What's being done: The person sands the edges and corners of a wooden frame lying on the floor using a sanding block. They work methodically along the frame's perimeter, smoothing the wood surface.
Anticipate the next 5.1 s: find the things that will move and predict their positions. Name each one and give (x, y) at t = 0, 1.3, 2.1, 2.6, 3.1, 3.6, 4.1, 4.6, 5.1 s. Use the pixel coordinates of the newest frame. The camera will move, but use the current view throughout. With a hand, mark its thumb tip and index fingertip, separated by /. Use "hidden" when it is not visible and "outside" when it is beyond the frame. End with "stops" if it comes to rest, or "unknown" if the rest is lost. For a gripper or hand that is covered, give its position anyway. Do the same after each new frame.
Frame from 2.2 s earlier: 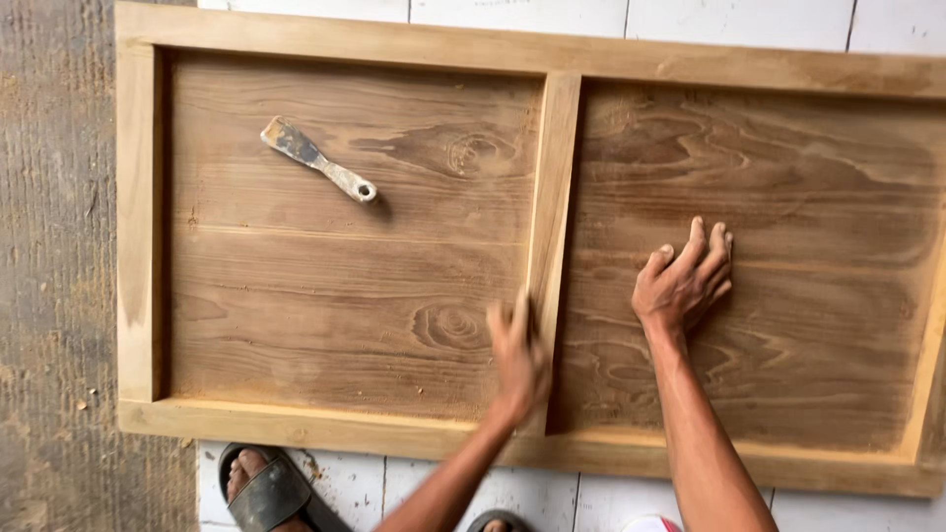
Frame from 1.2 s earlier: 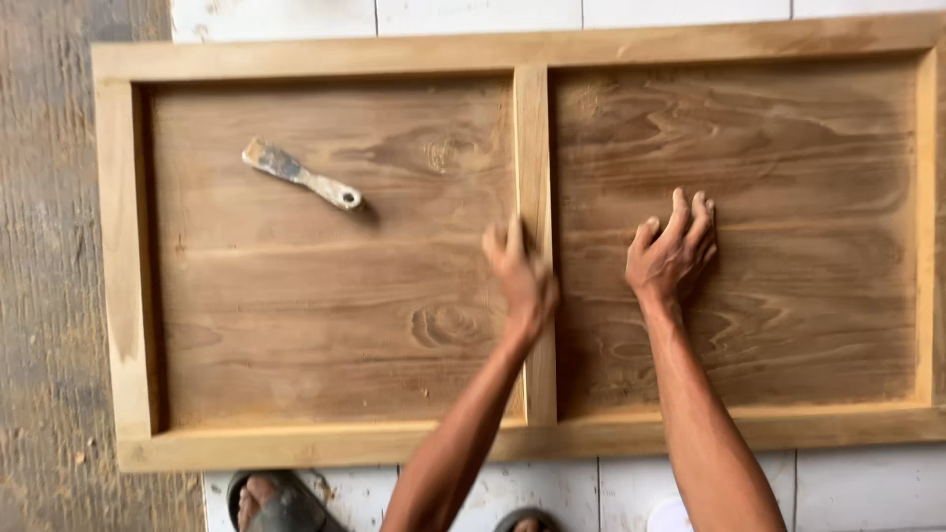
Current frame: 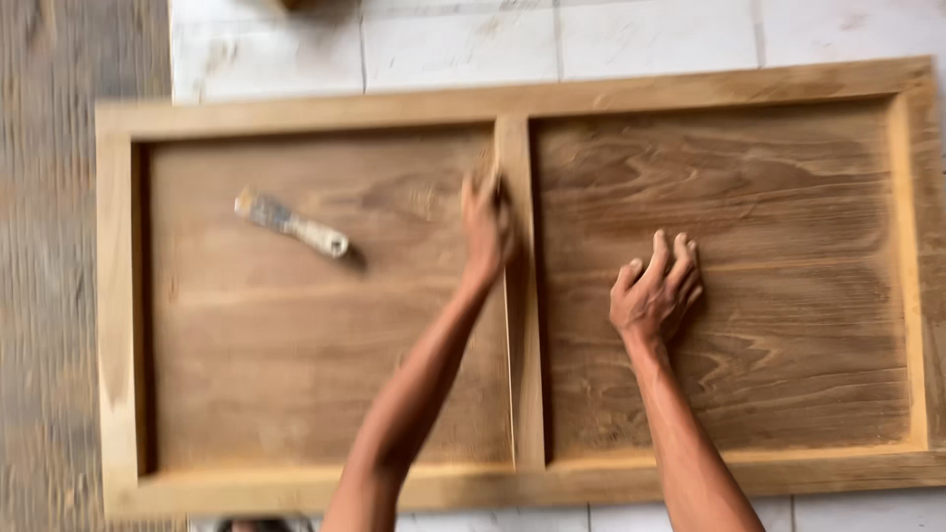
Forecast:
small folded sandpaper block: (498, 185) (556, 454) (548, 367) (524, 420) (575, 410) (557, 396) (534, 202) (530, 123) (538, 153)
left hand: (495, 189)/(495, 167) (547, 462)/(537, 451) (511, 357)/(506, 319) (515, 358)/(505, 320) (514, 357)/(504, 322) (514, 359)/(504, 324) (515, 358)/(502, 320) (519, 371)/(500, 321) (519, 369)/(505, 328)
right hand: (638, 268)/(659, 235) (562, 455)/(546, 470) (547, 387)/(547, 368) (530, 410)/(534, 396) (562, 411)/(580, 399) (548, 399)/(564, 383) (533, 204)/(528, 189) (529, 126)/(526, 115) (538, 156)/(544, 179)

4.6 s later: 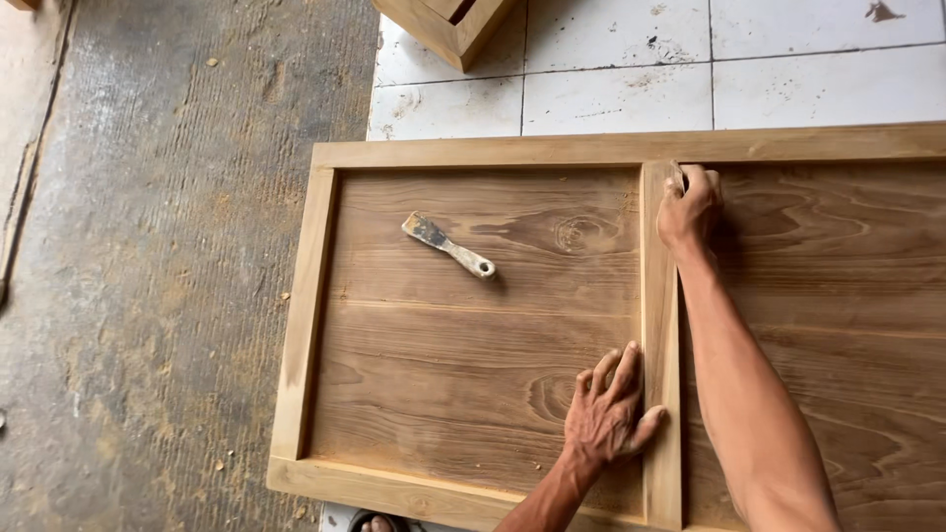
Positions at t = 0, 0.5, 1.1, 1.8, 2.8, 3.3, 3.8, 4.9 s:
small folded sandpaper block: (677, 177) (685, 204) (681, 267) (675, 177) (687, 348) (686, 392) (688, 467) (679, 320)
left hand: (662, 411)/(640, 359) (660, 409)/(645, 367) (663, 407)/(648, 358) (663, 407)/(645, 366) (666, 410)/(651, 378) (656, 397)/(649, 367) (649, 398)/(636, 348) (652, 402)/(650, 365)
right hand: (675, 180)/(673, 169) (684, 207)/(689, 229) (675, 279)/(677, 250) (671, 190)/(675, 159) (684, 365)/(685, 336) (687, 410)/(686, 387) (689, 468)/(688, 443) (671, 338)/(682, 310)

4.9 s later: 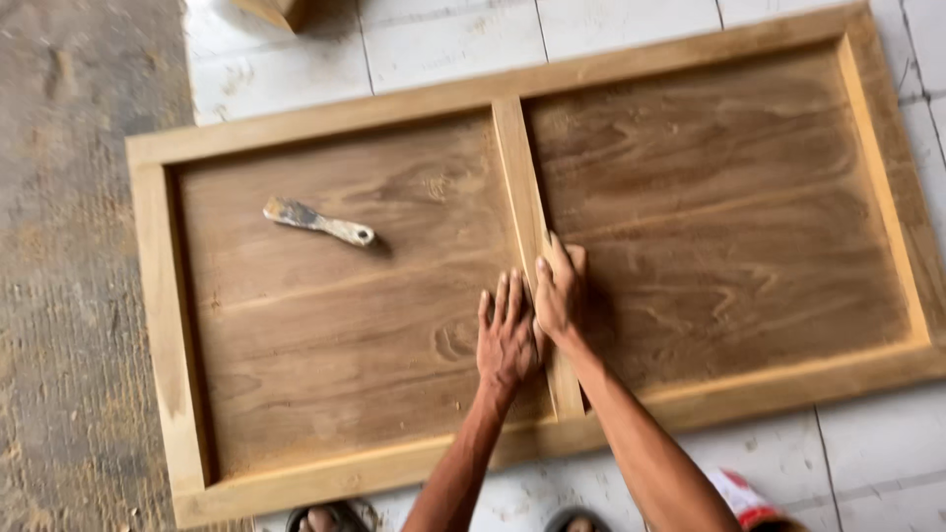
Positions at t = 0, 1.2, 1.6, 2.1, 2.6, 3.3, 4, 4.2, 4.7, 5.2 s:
small folded sandpaper block: (548, 244) (562, 301) (575, 353) (576, 350) (552, 282) (569, 297) (576, 322) (591, 361) (558, 241) (530, 139)
right hand: (545, 262)/(550, 233) (544, 319)/(567, 287) (574, 372)/(576, 335) (576, 375)/(576, 329) (545, 308)/(558, 274) (546, 316)/(557, 306) (579, 350)/(577, 321) (590, 388)/(585, 376) (580, 331)/(576, 334) (528, 156)/(525, 159)

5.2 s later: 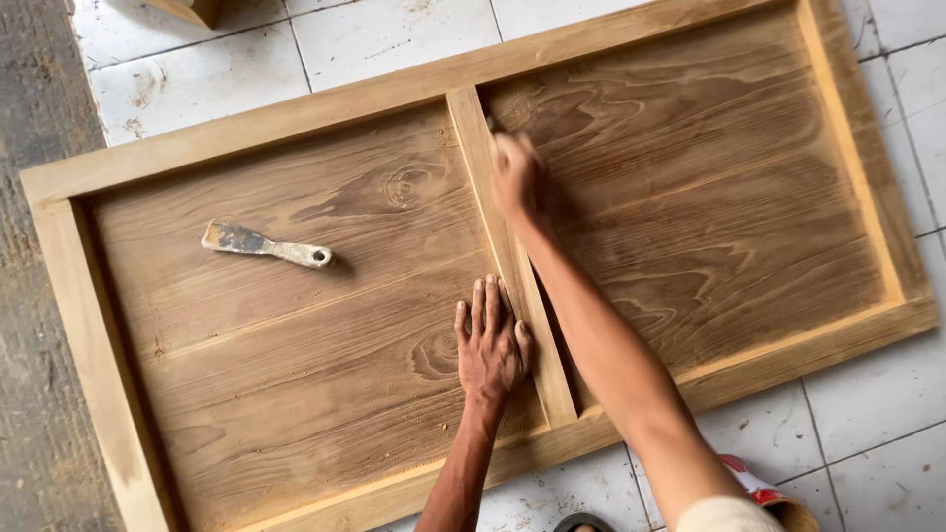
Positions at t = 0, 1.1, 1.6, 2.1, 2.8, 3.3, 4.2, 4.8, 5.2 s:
putty knife with pale handle: (268, 245) (268, 245) (268, 245) (264, 224) (568, 206) (535, 117) (542, 102) (561, 100) (538, 100)
small folded sandpaper block: (495, 132) (501, 146) (574, 377) (501, 527) (537, 507) stops
left hand: (520, 325)/(503, 287) (521, 323)/(499, 280) (520, 322)/(508, 286) (321, 261)/(320, 220) (563, 275)/(514, 225) (548, 283)/(515, 225) stops
right hand: (495, 150)/(493, 154) (498, 152)/(513, 171) (578, 396)/(576, 378) (545, 526)/(530, 492) (578, 242)/(575, 203) (536, 153)/(528, 116) (539, 138)/(534, 102) (566, 136)/(563, 93) (537, 135)/(538, 94)

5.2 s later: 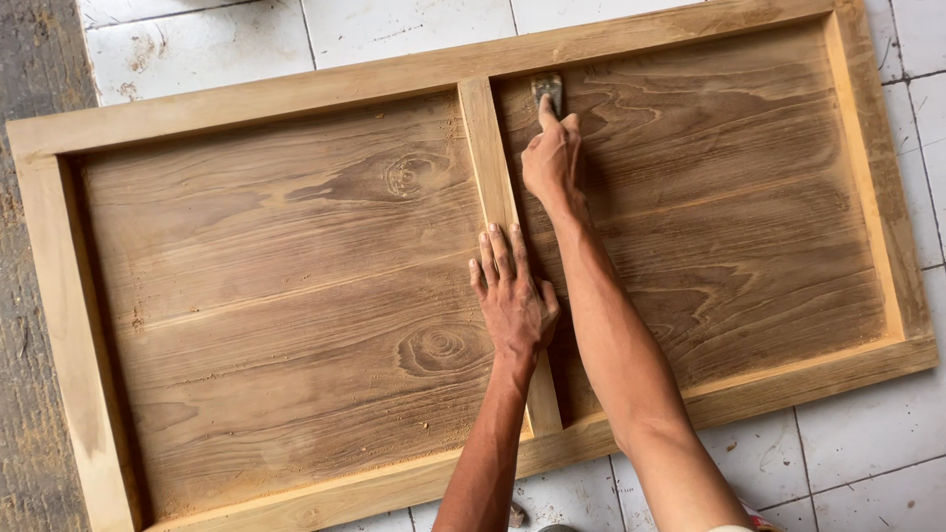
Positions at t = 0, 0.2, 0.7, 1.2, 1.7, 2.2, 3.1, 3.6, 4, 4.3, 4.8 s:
putty knife with pale handle: (548, 102) (550, 107) (555, 102) (606, 297) (609, 514) stops
small folded sandpaper block: (516, 514) (516, 514) (516, 514) (516, 514) (516, 514) (482, 517) (637, 205) (513, 96) (517, 90) (511, 95) (565, 88)
left hand: (541, 291)/(512, 227) (542, 290)/(511, 228) (541, 294)/(513, 229) (537, 289)/(517, 228) (557, 353)/(537, 304) (466, 478)/(474, 436) (515, 272)/(483, 233) stops
right hand: (545, 136)/(550, 95) (546, 143)/(553, 103) (562, 141)/(550, 109) (630, 347)/(622, 302) outside outside/(493, 515) (654, 213)/(645, 215) (518, 111)/(504, 89) (546, 109)/(524, 89) (530, 103)/(505, 102) (569, 102)/(557, 92)

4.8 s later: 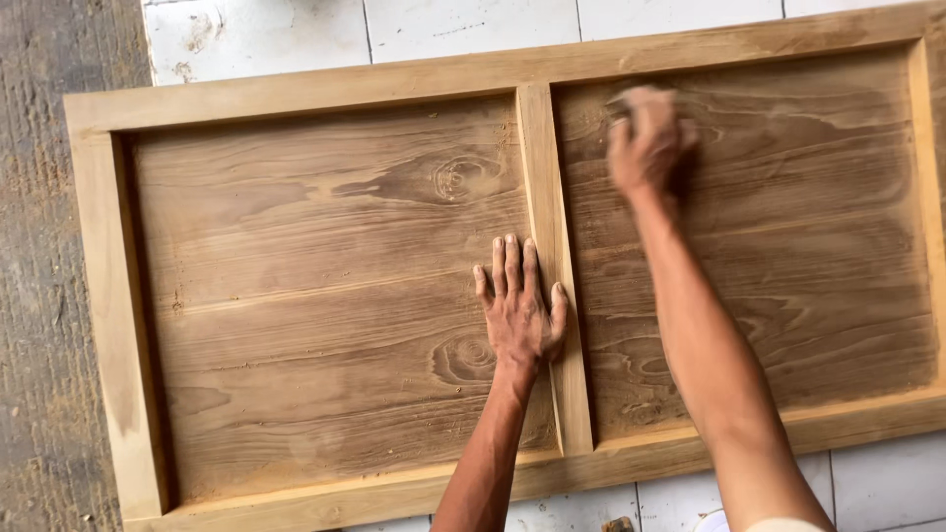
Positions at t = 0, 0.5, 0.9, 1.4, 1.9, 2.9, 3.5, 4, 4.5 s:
small folded sandpaper block: (627, 100) (613, 96) (654, 100) (567, 103) (625, 94) (556, 104) (676, 87) (740, 87) (716, 101)
right hand: (629, 116)/(618, 104) (620, 107)/(614, 85) (644, 105)/(639, 94) (568, 125)/(564, 97) (614, 114)/(625, 90) (557, 122)/(548, 102) (671, 110)/(671, 73) (732, 103)/(741, 77) (705, 111)/(716, 91)

